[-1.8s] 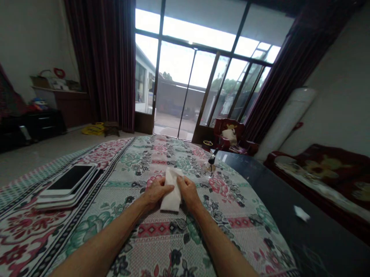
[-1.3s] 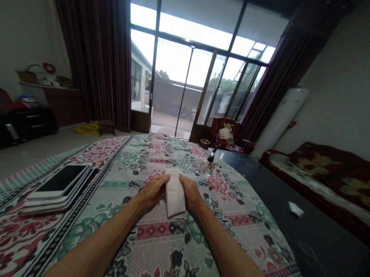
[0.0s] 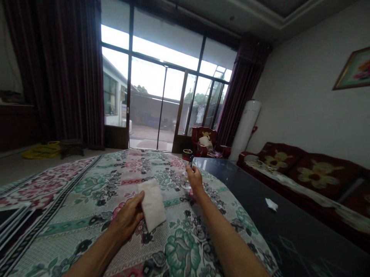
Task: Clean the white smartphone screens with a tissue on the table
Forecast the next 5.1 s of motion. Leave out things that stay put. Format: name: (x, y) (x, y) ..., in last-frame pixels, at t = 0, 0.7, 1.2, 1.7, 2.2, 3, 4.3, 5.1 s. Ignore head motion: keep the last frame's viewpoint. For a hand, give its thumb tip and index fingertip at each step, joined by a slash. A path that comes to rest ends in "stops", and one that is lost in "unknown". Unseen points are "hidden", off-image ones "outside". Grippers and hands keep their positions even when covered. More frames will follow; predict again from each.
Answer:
white folded tissue: (152, 204) (151, 204) (142, 198) (133, 191) (132, 190) (130, 185) (142, 192) (138, 192)
clear spray bottle with black nozzle: (188, 177) (174, 194) (172, 201) (160, 215) (158, 231) (159, 245) (158, 229) (192, 181)
left hand: (146, 194)/(151, 190) (145, 193)/(148, 189) (135, 188)/(140, 184) (125, 183)/(130, 178) (123, 181)/(128, 176) (118, 180)/(123, 175) (135, 182)/(142, 182) (127, 184)/(134, 179)
right hand: (187, 166)/(188, 167) (174, 177)/(173, 186) (167, 197)/(166, 179) (154, 204)/(151, 190) (148, 217)/(145, 212) (146, 231)/(145, 230) (150, 213)/(149, 208) (187, 173)/(190, 169)

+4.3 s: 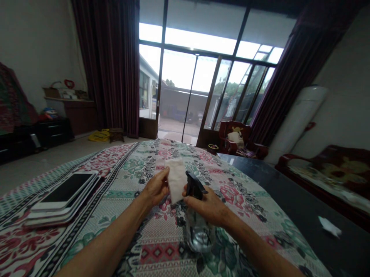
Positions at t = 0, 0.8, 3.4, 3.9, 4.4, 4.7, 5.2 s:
white folded tissue: (177, 179) (172, 179) (176, 198) stops
clear spray bottle with black nozzle: (197, 218) (228, 178) (223, 172) stops
small white smartphone: (68, 189) (68, 189) (68, 189) (74, 185) (71, 184) (109, 189) (153, 201)
left hand: (170, 169)/(176, 170) (163, 170)/(168, 166) (144, 189)/(149, 176) (75, 193)/(62, 182) (70, 194)/(64, 180) (103, 199)/(105, 181) (161, 212)/(150, 191)
right hand: (186, 200)/(185, 195) (222, 168)/(225, 164) (211, 201)/(220, 187) (76, 204)/(76, 194) (65, 202)/(66, 196) (109, 198)/(113, 190) (188, 198)/(185, 200)

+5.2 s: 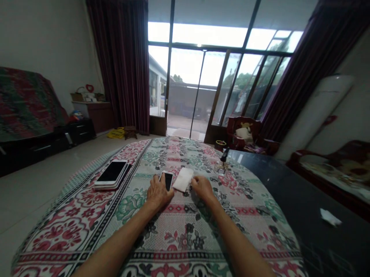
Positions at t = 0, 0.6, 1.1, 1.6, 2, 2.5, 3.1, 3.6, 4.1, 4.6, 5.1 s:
white folded tissue: (183, 179) (189, 174) (191, 173) (170, 176) (169, 182) (171, 179) (170, 173) (173, 180) (177, 172) (174, 179) (174, 172)
small white smartphone: (166, 181) (172, 178) (173, 183) (170, 186) (171, 183) (171, 183) (172, 182) (173, 180) (175, 180) stops
left hand: (172, 188)/(164, 174) (177, 183)/(169, 176) (169, 180)/(170, 179) (166, 181)/(169, 182) (166, 190)/(167, 182) (170, 193)/(170, 175) (173, 193)/(171, 174) (174, 194)/(172, 175) (174, 192)/(174, 175) (170, 189)/(173, 181) (170, 188)/(173, 182)
right hand: (191, 179)/(189, 182) (194, 173)/(191, 172) (193, 168)/(191, 173) (177, 182)/(173, 176) (173, 188)/(171, 185) (175, 181)/(169, 179) (176, 177)/(169, 176) (179, 183)/(171, 181) (181, 173)/(175, 173) (178, 180)/(173, 180) (177, 172)/(173, 173)

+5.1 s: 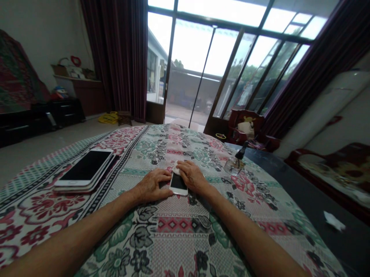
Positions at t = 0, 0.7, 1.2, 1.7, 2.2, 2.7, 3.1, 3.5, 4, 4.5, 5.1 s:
white folded tissue: (176, 169) (172, 184) (181, 169) (176, 183) (177, 171) (181, 173) (174, 186) (186, 172) (182, 184) (186, 169) (174, 186)
left hand: (171, 191)/(174, 184) (171, 195)/(174, 176) (171, 194)/(172, 175) (171, 194)/(171, 177) (172, 193)/(172, 179) (172, 191)/(173, 180) (171, 190)/(175, 178) (171, 189)/(176, 177) (171, 188)/(175, 177) (171, 188)/(176, 177) (167, 187)/(171, 181)
right hand: (180, 170)/(174, 170) (178, 184)/(170, 186) (184, 169)/(177, 168) (183, 184)/(178, 188) (182, 172)/(174, 171) (186, 178)/(183, 181) (179, 188)/(174, 188) (190, 173)/(184, 173) (187, 187)/(184, 188) (189, 171)/(185, 171) (177, 189)/(175, 193)

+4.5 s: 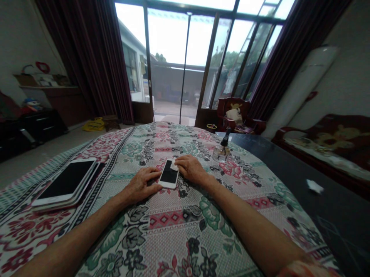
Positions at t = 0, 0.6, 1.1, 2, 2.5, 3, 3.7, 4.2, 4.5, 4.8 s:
white folded tissue: (175, 165) (163, 183) (170, 166) (161, 175) (175, 162) (173, 170) (176, 162) (169, 167) (159, 175) (170, 166)
left hand: (161, 186)/(165, 174) (157, 185)/(161, 179) (159, 183)/(163, 177) (157, 177)/(157, 179) (158, 176)/(158, 176) (168, 190)/(161, 176) (164, 184)/(161, 177) stops
right hand: (178, 166)/(174, 167) (166, 185)/(165, 189) (173, 167)/(170, 169) (164, 176)/(162, 178) (178, 161)/(176, 165) (177, 171)/(177, 173) (179, 164)/(176, 166) (171, 171)/(170, 173) (163, 179)/(158, 181) (174, 167)/(170, 169)

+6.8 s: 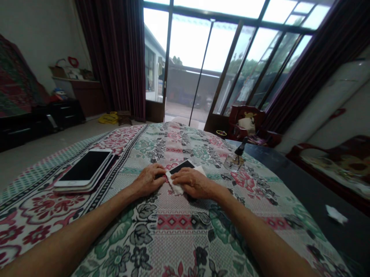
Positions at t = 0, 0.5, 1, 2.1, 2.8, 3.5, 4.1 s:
white folded tissue: (176, 185) (171, 178) (177, 188) (174, 180) (179, 169) (184, 166) (181, 176)
small white smartphone: (181, 169) (183, 168) (181, 170) (181, 168) (178, 178) (180, 176) (183, 171)
left hand: (165, 178)/(169, 176) (163, 175)/(168, 176) (165, 175)/(169, 174) (167, 175)/(170, 175) (173, 182)/(169, 180) (176, 185)/(176, 174) (178, 183)/(177, 172)
right hand: (183, 185)/(171, 189) (175, 177)/(166, 179) (183, 185)/(173, 190) (178, 181)/(171, 183) (182, 171)/(176, 173) (187, 169)/(181, 168) (185, 176)/(182, 181)

